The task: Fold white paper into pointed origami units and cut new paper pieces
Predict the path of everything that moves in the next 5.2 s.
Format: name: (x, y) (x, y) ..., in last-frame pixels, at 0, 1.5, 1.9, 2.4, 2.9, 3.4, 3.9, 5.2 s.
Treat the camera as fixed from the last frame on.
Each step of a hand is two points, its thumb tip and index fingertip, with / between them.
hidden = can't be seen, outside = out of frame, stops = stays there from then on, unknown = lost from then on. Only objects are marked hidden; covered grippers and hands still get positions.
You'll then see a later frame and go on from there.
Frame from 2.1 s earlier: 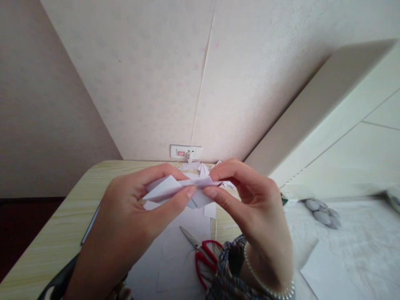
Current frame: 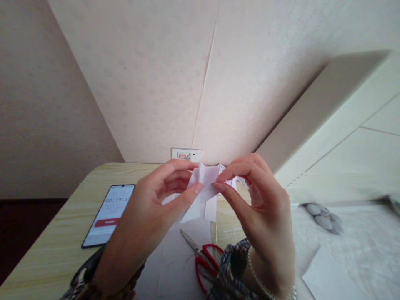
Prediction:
white folded origami paper: (201, 190) (203, 201) (203, 205) (203, 209) (203, 204) (202, 196) (201, 196) (199, 199)
left hand: (205, 185)/(201, 171) (214, 197)/(214, 189) (214, 197)/(214, 191) (216, 195)/(218, 186) (215, 202)/(213, 187) (212, 190)/(207, 183) (211, 196)/(206, 183) (209, 201)/(202, 187)
right hand: (217, 180)/(218, 187) (220, 185)/(217, 193) (221, 190)/(218, 199) (218, 190)/(215, 199) (219, 190)/(220, 189) (212, 182)/(215, 190) (220, 179)/(220, 191) (219, 178)/(222, 189)

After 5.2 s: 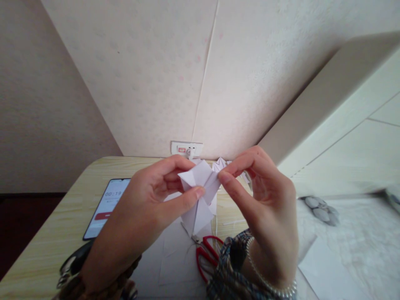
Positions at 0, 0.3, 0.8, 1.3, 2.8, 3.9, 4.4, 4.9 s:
white folded origami paper: (200, 192) (200, 186) (201, 187) (202, 182) (209, 178) (206, 178) (221, 170) (227, 164)
left hand: (210, 194)/(203, 180) (204, 183)/(204, 181) (205, 188)/(194, 168) (212, 181)/(196, 165) (205, 181)/(199, 191) (204, 182)/(201, 189) (207, 176)/(202, 160) (160, 165)/(144, 150)
right hand: (221, 170)/(225, 181) (211, 176)/(213, 176) (210, 178)/(214, 185) (215, 172)/(218, 182) (209, 175)/(213, 187) (225, 165)/(217, 183) (233, 161)/(233, 174) (235, 157)/(237, 167)

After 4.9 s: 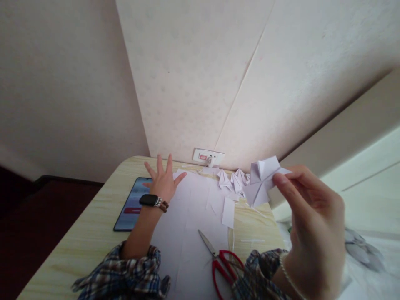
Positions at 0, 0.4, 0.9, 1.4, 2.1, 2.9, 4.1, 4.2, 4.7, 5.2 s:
white folded origami paper: (263, 180) (235, 175) (215, 173) (209, 172) (204, 180) (199, 174) (202, 176) stops
left hand: (185, 170)/(172, 154) (229, 194)/(236, 170) (222, 172)/(219, 170) (214, 170)/(214, 169) (210, 176)/(209, 176) (203, 170)/(201, 171) (205, 176)/(203, 173) stops
right hand: (273, 174)/(274, 184) (243, 169)/(242, 179) (221, 165)/(220, 176) (216, 167)/(215, 172) (210, 175)/(210, 181) (205, 184)/(203, 180) (209, 182)/(208, 180) (210, 181)/(208, 180) (211, 180)/(211, 181) (212, 179)/(212, 182)

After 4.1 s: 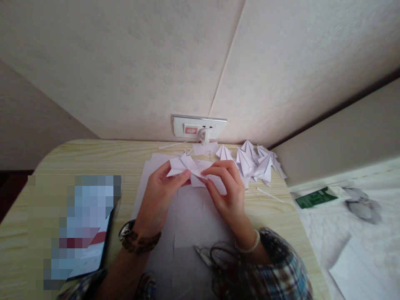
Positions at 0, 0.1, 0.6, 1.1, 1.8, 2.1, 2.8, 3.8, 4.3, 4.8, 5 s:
white folded origami paper: (191, 170) (191, 170) (193, 170) (194, 171) (191, 173) (193, 173) (194, 173) (195, 174) stops
left hand: (196, 169)/(193, 162) (196, 169)/(193, 162) (198, 170)/(193, 163) (199, 170)/(195, 163) (195, 173)/(188, 164) (200, 173)/(191, 163) (201, 175)/(190, 163) stops
right hand: (205, 176)/(202, 176) (205, 176)/(203, 177) (207, 174)/(207, 178) (209, 171)/(210, 178) (203, 175)/(204, 181) (207, 172)/(208, 177) (209, 172)/(211, 178) (208, 171)/(211, 176) (207, 172)/(211, 178) stops

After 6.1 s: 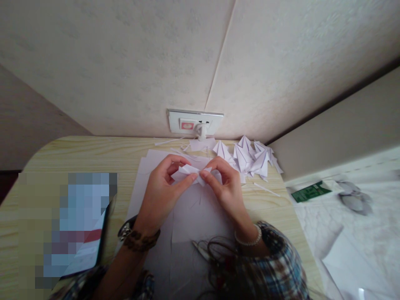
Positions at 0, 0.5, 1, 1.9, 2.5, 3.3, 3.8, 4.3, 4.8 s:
white folded origami paper: (193, 172) (193, 174) (189, 169) (194, 172) (198, 179) (195, 178) (197, 178) (197, 178) (193, 179)
left hand: (199, 172)/(189, 165) (200, 173)/(190, 166) (193, 167)/(186, 162) (200, 171)/(192, 163) (207, 178)/(199, 167) (204, 173)/(199, 167) (203, 176)/(193, 166) (203, 174)/(198, 168) (202, 169)/(198, 168)
right hand: (200, 170)/(205, 179) (204, 168)/(206, 179) (199, 171)/(203, 173) (205, 169)/(203, 168) (206, 168)/(203, 171) (202, 170)/(201, 169) (203, 172)/(202, 174) (201, 171)/(202, 170) (199, 172)/(200, 173)

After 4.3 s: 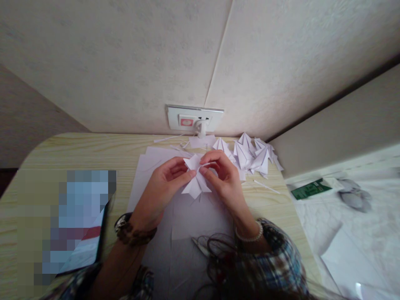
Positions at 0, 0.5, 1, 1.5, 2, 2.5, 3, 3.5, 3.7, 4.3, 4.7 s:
left hand: (202, 171)/(198, 165) (201, 166)/(198, 165) (205, 173)/(199, 165) (209, 178)/(201, 167) (207, 177)/(195, 166) (206, 175)/(196, 165) (206, 176)/(197, 167) (205, 172)/(192, 164) (207, 175)/(192, 167) (203, 171)/(194, 166) (204, 173)/(190, 166)
right hand: (201, 168)/(202, 166) (199, 169)/(199, 170) (200, 169)/(202, 169) (200, 169)/(202, 174) (199, 170)/(205, 170) (206, 164)/(208, 171) (207, 163)/(210, 171) (205, 164)/(205, 170) (205, 164)/(204, 173) (206, 163)/(206, 173) (197, 167)/(203, 174)

